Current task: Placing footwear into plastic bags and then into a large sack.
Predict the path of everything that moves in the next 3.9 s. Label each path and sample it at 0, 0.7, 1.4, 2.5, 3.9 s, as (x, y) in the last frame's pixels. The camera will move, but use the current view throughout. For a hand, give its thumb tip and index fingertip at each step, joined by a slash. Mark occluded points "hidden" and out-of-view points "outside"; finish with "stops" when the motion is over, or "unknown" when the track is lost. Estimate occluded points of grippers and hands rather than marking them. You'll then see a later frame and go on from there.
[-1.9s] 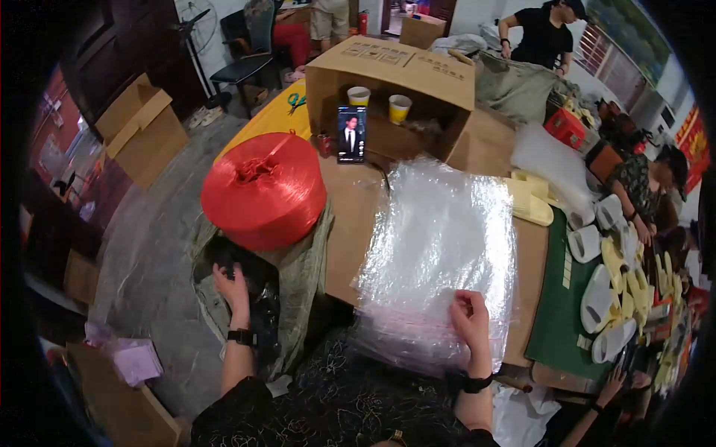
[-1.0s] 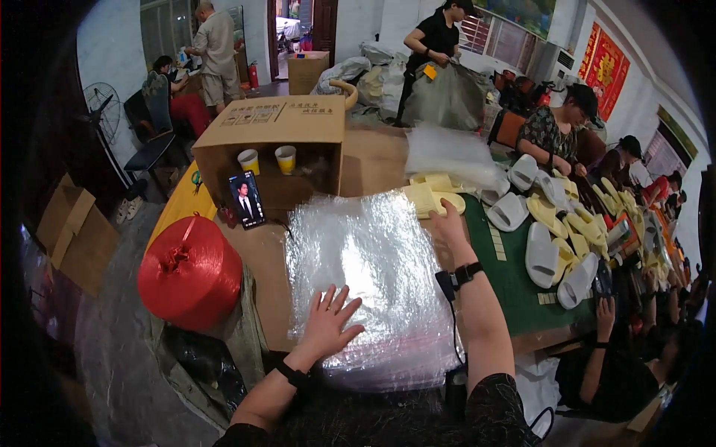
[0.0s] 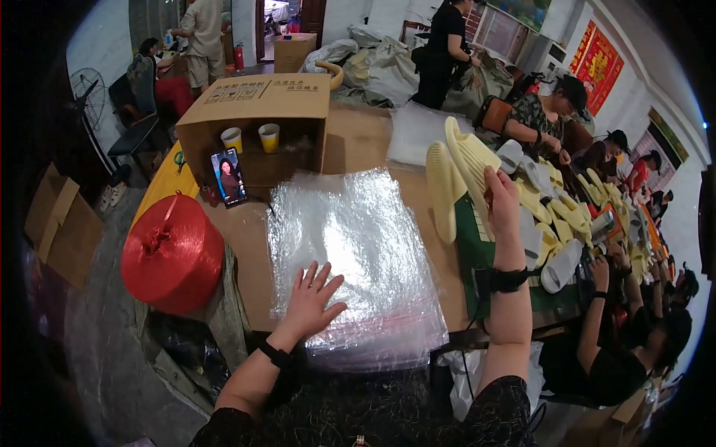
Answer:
pair of yellow slippers: (461, 179) (404, 234) (441, 217) (342, 289) (434, 277)
right hand: (488, 168)/(481, 171) (411, 241)/(425, 231) (443, 218)/(453, 225) (354, 307)/(354, 261) (441, 280)/(446, 281)

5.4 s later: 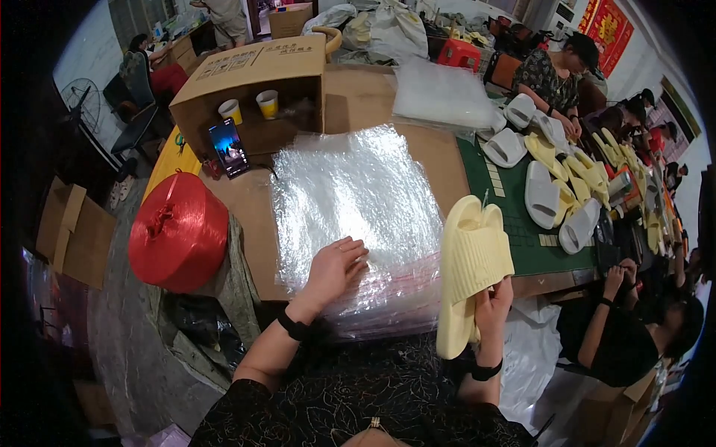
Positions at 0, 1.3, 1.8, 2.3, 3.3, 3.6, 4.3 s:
pair of yellow slippers: (473, 268) (373, 206) (368, 213) stops
clear plastic bag: (356, 229) (363, 221) (362, 223) (363, 228) (364, 215) (363, 209) (368, 206)
left hand: (365, 266)/(366, 251) (375, 289)/(388, 275) (304, 284)/(310, 259) (313, 300)/(322, 294) (309, 251)/(303, 231) (353, 273)/(351, 249) (351, 244)/(327, 241)
right hand: (479, 277)/(487, 262) (375, 214)/(378, 210) (408, 303)/(400, 284) (441, 296)/(433, 290) (434, 251)/(438, 241) (434, 246)/(444, 233) (395, 254)/(418, 230)

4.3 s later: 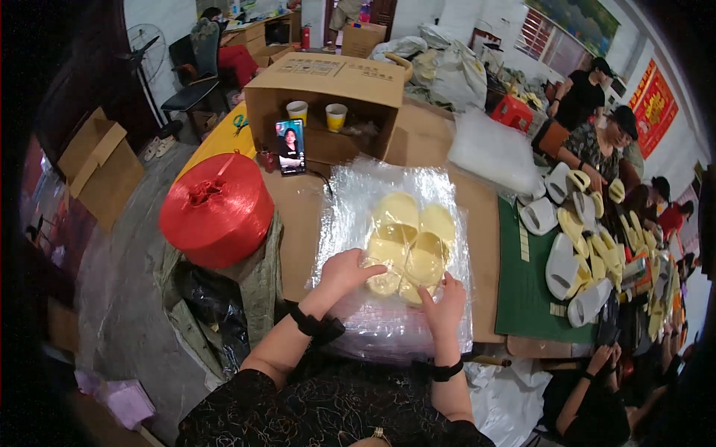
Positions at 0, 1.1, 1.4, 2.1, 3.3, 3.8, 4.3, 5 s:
pair of yellow slippers: (409, 246) (372, 254) (190, 329) (217, 300) (181, 333) stops
clear plastic bag: (405, 240) (376, 252) (191, 330) (216, 300) (184, 332) stops
large green woven sack: (218, 311) (218, 311) (218, 311) (218, 311) (214, 308) (231, 301) (234, 312) (226, 319)
left hand: (384, 271)/(361, 262) (341, 334)/(343, 297) (163, 365)/(168, 351) (257, 314)/(261, 318) (171, 290)/(158, 279) (233, 275)/(229, 271) (239, 331)/(230, 323) (155, 329)/(148, 327)
right hand: (421, 291)/(447, 274) (409, 350)/(410, 312) (419, 297)/(423, 278) (414, 294)/(416, 284) (414, 293)/(415, 284) (415, 294)/(416, 286) (416, 294)/(418, 286) (310, 353)/(287, 321)

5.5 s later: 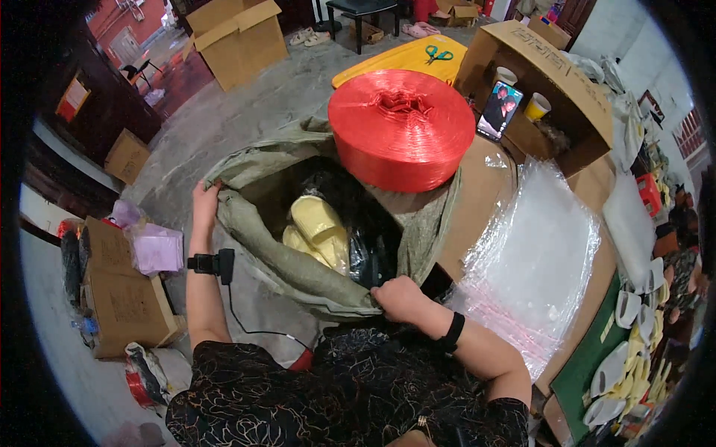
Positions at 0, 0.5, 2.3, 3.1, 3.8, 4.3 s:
pair of light gray slippers: (606, 388) (606, 388) (606, 388) (606, 388) (605, 389) (597, 359)
large green woven sack: (330, 229) (333, 227) (355, 232) (359, 226) stops
bagged black slippers: (360, 229) (344, 261) (325, 238) (449, 286) stops
left hand: (221, 178)/(223, 174) (357, 235)/(361, 225) (309, 247)/(298, 217) (515, 298)/(540, 275) (493, 282)/(510, 263) (496, 284)/(513, 265)
right hand: (386, 305)/(384, 300) (370, 316)/(368, 314) (392, 321)/(384, 309) (489, 325)/(499, 301) (588, 391)/(592, 404) (583, 343)/(584, 351)

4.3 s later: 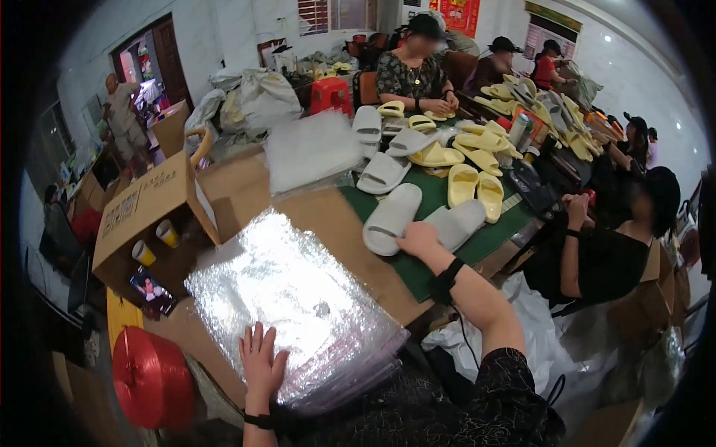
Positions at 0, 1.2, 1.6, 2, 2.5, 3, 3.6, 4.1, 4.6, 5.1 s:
pair of light gray slippers: (422, 221) (358, 238) (280, 322) (351, 268) (369, 325) (331, 359) (289, 326) (280, 301) (272, 319) (272, 319)
clear plastic bag: (293, 307) (293, 307) (293, 307) (293, 307) (277, 316) (270, 313) (274, 318) (282, 312) stops
left hand: (286, 353)/(273, 332) (296, 352)/(279, 323) (296, 354)/(281, 331) (304, 362)/(277, 325) (281, 344)/(279, 339) (278, 336)/(279, 329) (306, 357)/(308, 348) (269, 363)/(271, 355) (262, 387)/(270, 372) (263, 384)/(264, 381)
right hand: (397, 241)/(409, 236) (377, 228)/(390, 221) (288, 312)/(298, 304) (365, 260)/(380, 263) (397, 315)/(394, 303) (360, 351)/(368, 339) (302, 322)/(315, 317) (279, 297)/(287, 282) (373, 321)/(358, 308) (359, 316)/(361, 317)

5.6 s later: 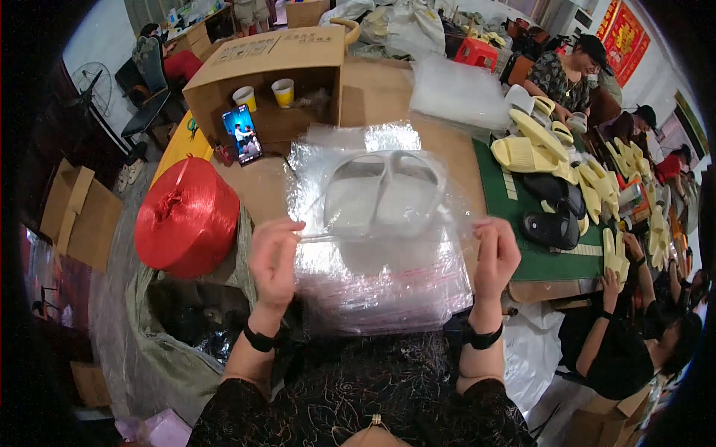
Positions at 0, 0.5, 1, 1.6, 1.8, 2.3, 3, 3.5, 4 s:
pair of light gray slippers: (384, 192) (385, 216) (388, 217) (388, 216) (390, 213) (395, 190) (337, 206) (156, 315) (228, 309)
clear plastic bag: (384, 196) (383, 215) (386, 214) (388, 213) (390, 210) (395, 186) (340, 202) (158, 313) (228, 309)
left hand: (294, 238)/(296, 236) (303, 254)/(311, 255) (327, 252)/(327, 251) (361, 256)/(330, 234) (365, 252)/(346, 234) (347, 253)/(345, 222) (323, 302)/(317, 271) (184, 328)/(182, 321) (251, 321)/(249, 316)
right hand: (481, 225)/(475, 225) (439, 269)/(454, 261) (442, 258)/(451, 268) (432, 255)/(440, 259) (434, 254)/(443, 259) (435, 256)/(441, 238) (372, 307)/(379, 266) (379, 261)/(379, 249) (379, 260)/(379, 250)

